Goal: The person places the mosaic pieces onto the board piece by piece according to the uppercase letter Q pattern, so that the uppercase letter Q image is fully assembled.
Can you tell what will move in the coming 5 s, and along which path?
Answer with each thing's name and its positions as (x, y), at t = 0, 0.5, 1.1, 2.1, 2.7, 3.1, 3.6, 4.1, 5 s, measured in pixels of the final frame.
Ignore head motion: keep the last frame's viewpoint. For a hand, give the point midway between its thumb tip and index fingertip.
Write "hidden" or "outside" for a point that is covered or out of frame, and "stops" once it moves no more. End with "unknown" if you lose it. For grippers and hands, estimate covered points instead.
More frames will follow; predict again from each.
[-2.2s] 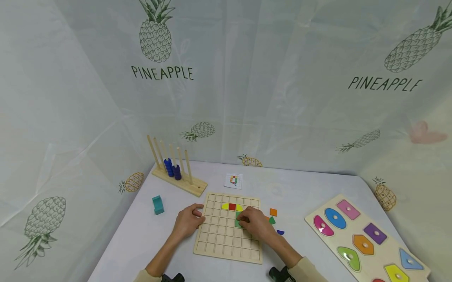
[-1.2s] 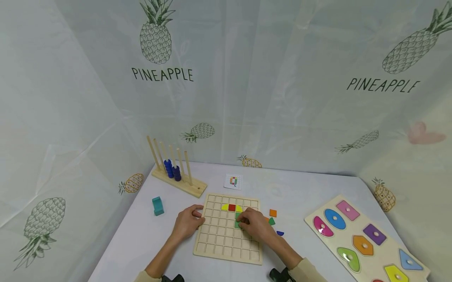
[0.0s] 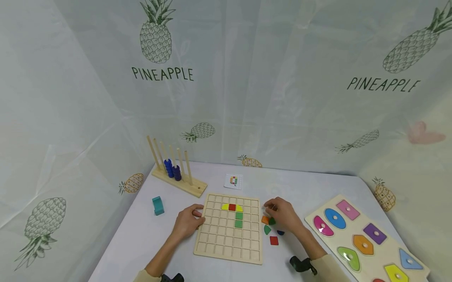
orange square tile: (274, 212) (274, 212) (274, 211) (241, 207) (225, 211) stops
right hand: (267, 212) (274, 216) (276, 215) (242, 206) (225, 213) (224, 215) stops

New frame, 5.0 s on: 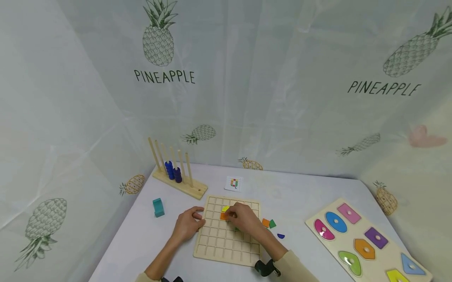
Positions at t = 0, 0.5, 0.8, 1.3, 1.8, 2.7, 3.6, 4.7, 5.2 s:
orange square tile: (266, 222) (266, 222) (266, 222) (266, 223) (265, 223) (265, 223) (245, 222) (223, 223) (222, 224)
right hand: (227, 220) (256, 222) (271, 224) (267, 226) (267, 227) (267, 227) (246, 224) (223, 226) (223, 227)

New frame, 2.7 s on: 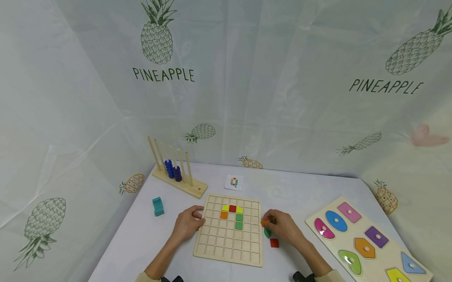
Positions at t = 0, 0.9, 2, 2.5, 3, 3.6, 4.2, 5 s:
orange square tile: (265, 222) (245, 221) (223, 222) stops
right hand: (267, 226) (246, 223) (223, 225) (223, 226) (224, 225) (224, 225) (223, 226) (231, 221)

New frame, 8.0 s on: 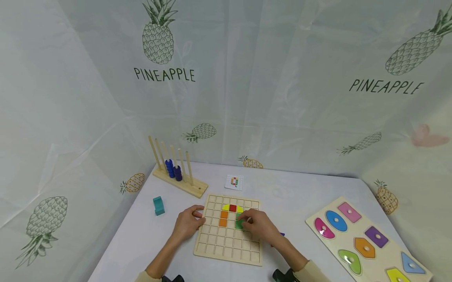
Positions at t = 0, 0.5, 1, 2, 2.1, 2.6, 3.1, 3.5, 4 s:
green quarter-circle tile: (240, 222) (222, 231) stops
right hand: (241, 226) (221, 234) (221, 233) (221, 233) (222, 233) (244, 226) (272, 234) (275, 243) (276, 245)

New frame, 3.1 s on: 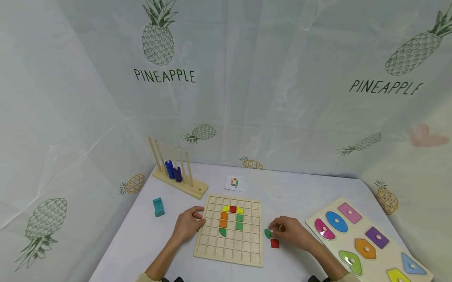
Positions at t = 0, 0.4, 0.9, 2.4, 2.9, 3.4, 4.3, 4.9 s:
red square tile: (275, 244) (275, 243) (275, 242) (253, 234) (235, 233) (231, 233) stops
right hand: (273, 235) (275, 245) (276, 246) (255, 239) (236, 235) (231, 235) stops

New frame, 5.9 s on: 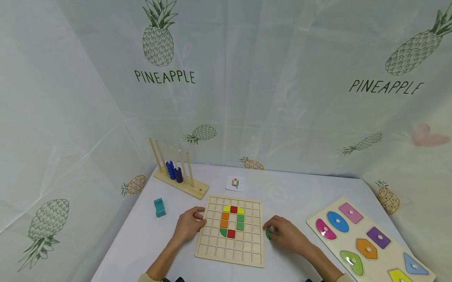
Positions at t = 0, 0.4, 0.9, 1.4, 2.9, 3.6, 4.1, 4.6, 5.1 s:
green quarter-circle tile: (268, 233) (268, 234) (267, 234) (270, 233) (240, 234) stops
right hand: (268, 236) (268, 238) (268, 239) (270, 239) (240, 237) (237, 237) (239, 236) (242, 238) (241, 240)

